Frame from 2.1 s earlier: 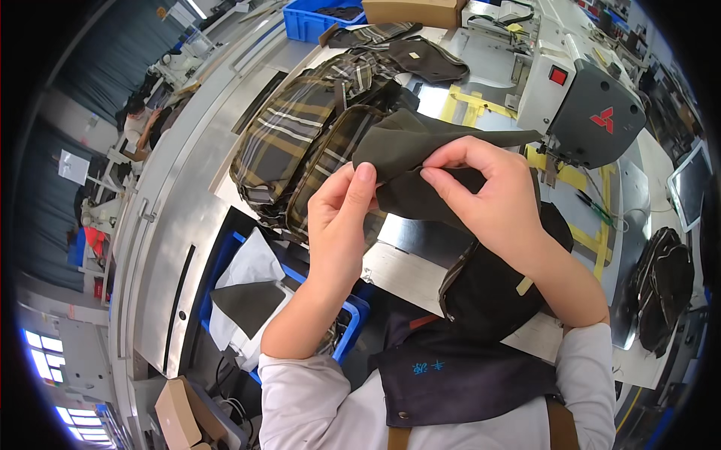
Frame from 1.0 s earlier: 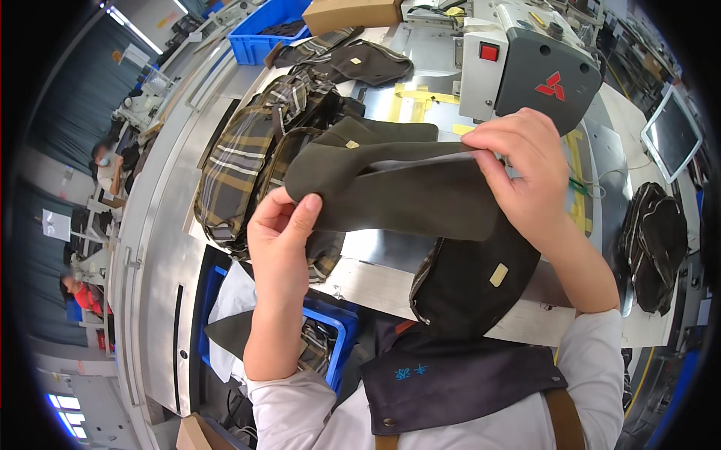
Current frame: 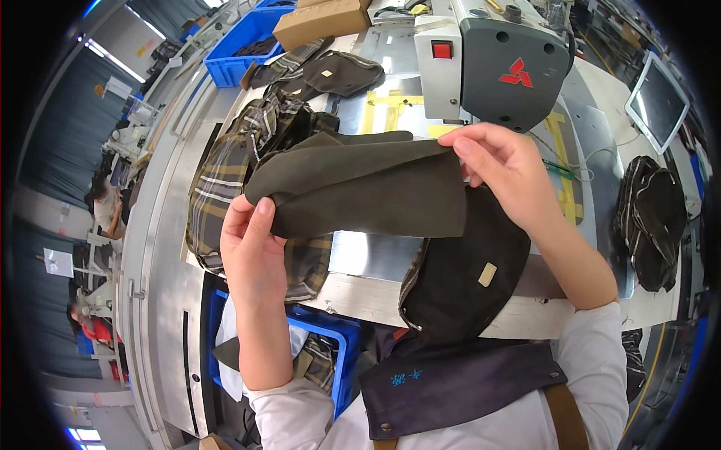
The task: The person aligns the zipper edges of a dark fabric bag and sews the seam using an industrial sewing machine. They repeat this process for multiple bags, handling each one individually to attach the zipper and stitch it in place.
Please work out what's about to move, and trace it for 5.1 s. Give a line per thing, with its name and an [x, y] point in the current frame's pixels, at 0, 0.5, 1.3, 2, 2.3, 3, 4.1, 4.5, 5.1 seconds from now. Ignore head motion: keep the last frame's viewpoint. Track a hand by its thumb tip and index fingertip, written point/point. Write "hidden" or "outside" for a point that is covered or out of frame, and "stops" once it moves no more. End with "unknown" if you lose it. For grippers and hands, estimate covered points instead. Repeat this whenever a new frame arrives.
olive green fabric panel: [360, 187] [376, 187] [393, 192] [402, 217] [401, 213] [385, 166] [368, 190] [367, 198] [233, 284]
left hand: [257, 204]/[263, 192] [295, 258]/[286, 249] [366, 289]/[374, 281] [385, 317]/[389, 302] [360, 316]/[363, 295] [251, 112]/[249, 99] [294, 97]/[289, 84] [300, 108]/[298, 96] [86, 239]/[86, 213]
right hand: [453, 146]/[445, 143] [439, 116]/[441, 99] [398, 95]/[394, 73] [399, 123]/[387, 103] [419, 112]/[408, 91] [509, 200]/[508, 169] [446, 293]/[455, 286] [438, 303]/[445, 299] [465, 308]/[463, 302]

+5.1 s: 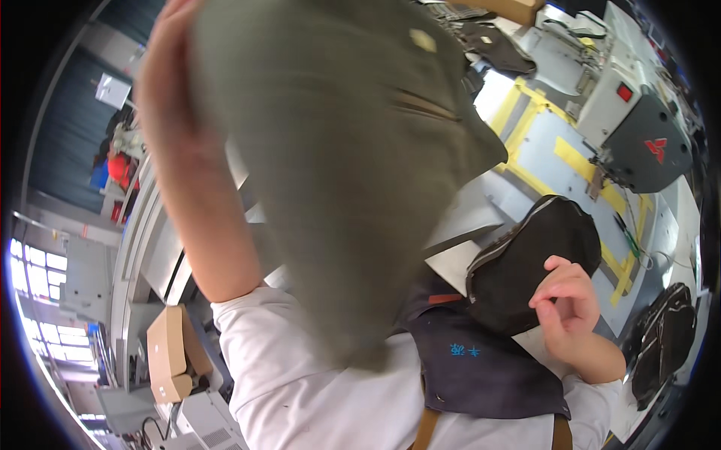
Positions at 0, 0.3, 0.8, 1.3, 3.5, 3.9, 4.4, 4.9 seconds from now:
olive green fabric panel: [344, 157] [158, 241] [251, 250] [256, 221] stops
black zippered bag: [527, 261] [527, 261] [527, 261] [522, 265] [551, 284] [554, 283] stops
left hand: [179, 28]/[194, 6] [62, 180]/[64, 166] [256, 197]/[251, 191] [480, 212]/[492, 198] [569, 217]/[580, 213] [569, 210]/[579, 203] [574, 212]/[586, 204] [570, 216]/[582, 206]
right hand: [535, 302]/[547, 293] [531, 283]/[534, 274] [529, 274]/[530, 262] [590, 242]/[597, 232] [586, 208]/[586, 208] [581, 226]/[589, 218] [581, 228]/[587, 222] [592, 217]/[598, 212]

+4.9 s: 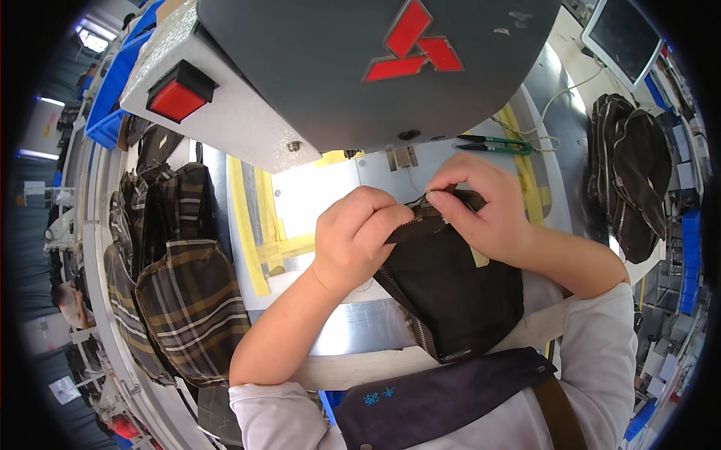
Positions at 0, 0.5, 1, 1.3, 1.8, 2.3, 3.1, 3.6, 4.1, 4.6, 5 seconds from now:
black zippered bag: [453, 279] [458, 281] [455, 284] [453, 281] [449, 272] [445, 274] [439, 276] [443, 281] [443, 283] [437, 278] [438, 279]
left hand: [405, 221]/[404, 209] [405, 232]/[417, 221] [412, 216]/[405, 208] [408, 212]/[403, 201] [406, 200]/[399, 194] [399, 199]/[399, 195] [401, 203]/[399, 192] [406, 213]/[414, 200] [406, 216]/[410, 204] [413, 216]/[394, 217] [412, 217]/[395, 216]
right hand: [432, 201]/[434, 191] [437, 218]/[436, 210] [434, 215]/[433, 208] [433, 218]/[431, 203] [427, 194]/[424, 177] [430, 200]/[432, 191] [427, 205]/[431, 194] [431, 224]/[439, 225] [432, 223]/[438, 223] [416, 200]/[418, 194] [417, 204]/[416, 195]

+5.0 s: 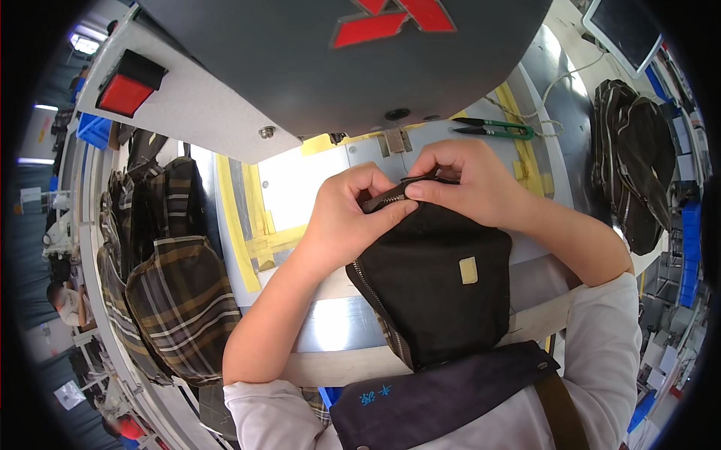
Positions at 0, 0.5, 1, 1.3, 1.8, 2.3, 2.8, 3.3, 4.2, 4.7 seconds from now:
black zippered bag: [435, 272] [435, 271] [436, 272] [435, 270] [435, 256] [436, 242] [438, 248] [441, 250] [451, 246] [451, 249]
left hand: [407, 206]/[388, 206] [407, 205]/[388, 205] [401, 203]/[390, 202] [403, 197]/[391, 200] [377, 156]/[370, 158] [375, 134]/[363, 129] [364, 161]/[379, 149] [364, 175]/[388, 153] [398, 187]/[404, 150] [400, 190]/[403, 149]
right hand: [411, 193]/[410, 184] [412, 189]/[412, 185] [412, 192]/[419, 187] [417, 181]/[418, 176] [414, 150]/[420, 148] [407, 128]/[411, 127] [407, 136]/[413, 133] [407, 136]/[414, 131] [403, 129]/[406, 124] [428, 157]/[421, 143]

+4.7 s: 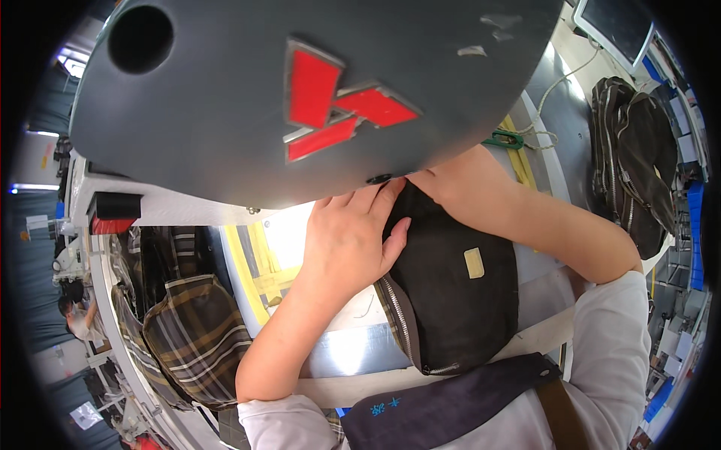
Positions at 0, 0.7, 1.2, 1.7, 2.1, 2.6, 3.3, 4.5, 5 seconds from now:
left hand: [397, 221]/[397, 181] [386, 227]/[390, 186] [389, 225]/[391, 186] [387, 223]/[388, 186] [389, 223]/[387, 182] [388, 214]/[384, 174] [391, 225]/[389, 186] [386, 212]/[380, 176] [389, 214]/[384, 177]

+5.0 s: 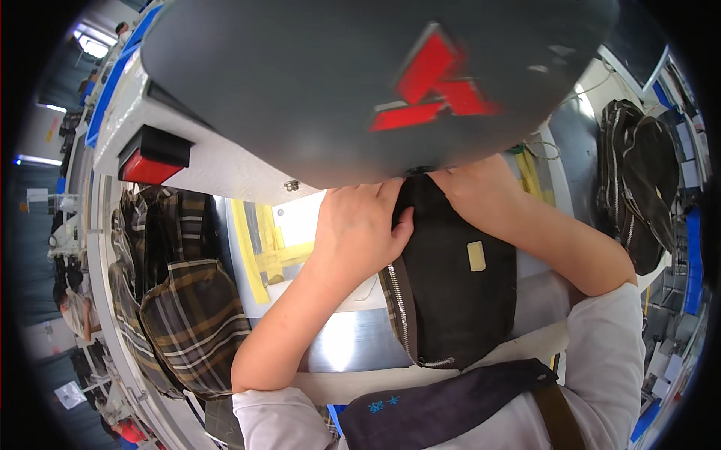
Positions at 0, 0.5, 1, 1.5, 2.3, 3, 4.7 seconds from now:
black zippered bag: [451, 270] [464, 299] [454, 327] [450, 329] [459, 326] [460, 316] [658, 187]
green thread snips: [516, 145] [516, 145] [505, 146] [451, 202] [459, 180] stops
left hand: [401, 213]/[400, 176] [421, 225]/[409, 212] [414, 272]/[415, 256] [409, 272]/[414, 260] [423, 265]/[417, 254] [420, 258]/[411, 237] [397, 249]/[405, 234]
right hand: [441, 178]/[430, 161] [456, 215]/[445, 214] [510, 152]/[504, 138] [451, 215]/[463, 195] [441, 257]/[446, 245] [429, 233]/[444, 243] [682, 191]/[672, 176]

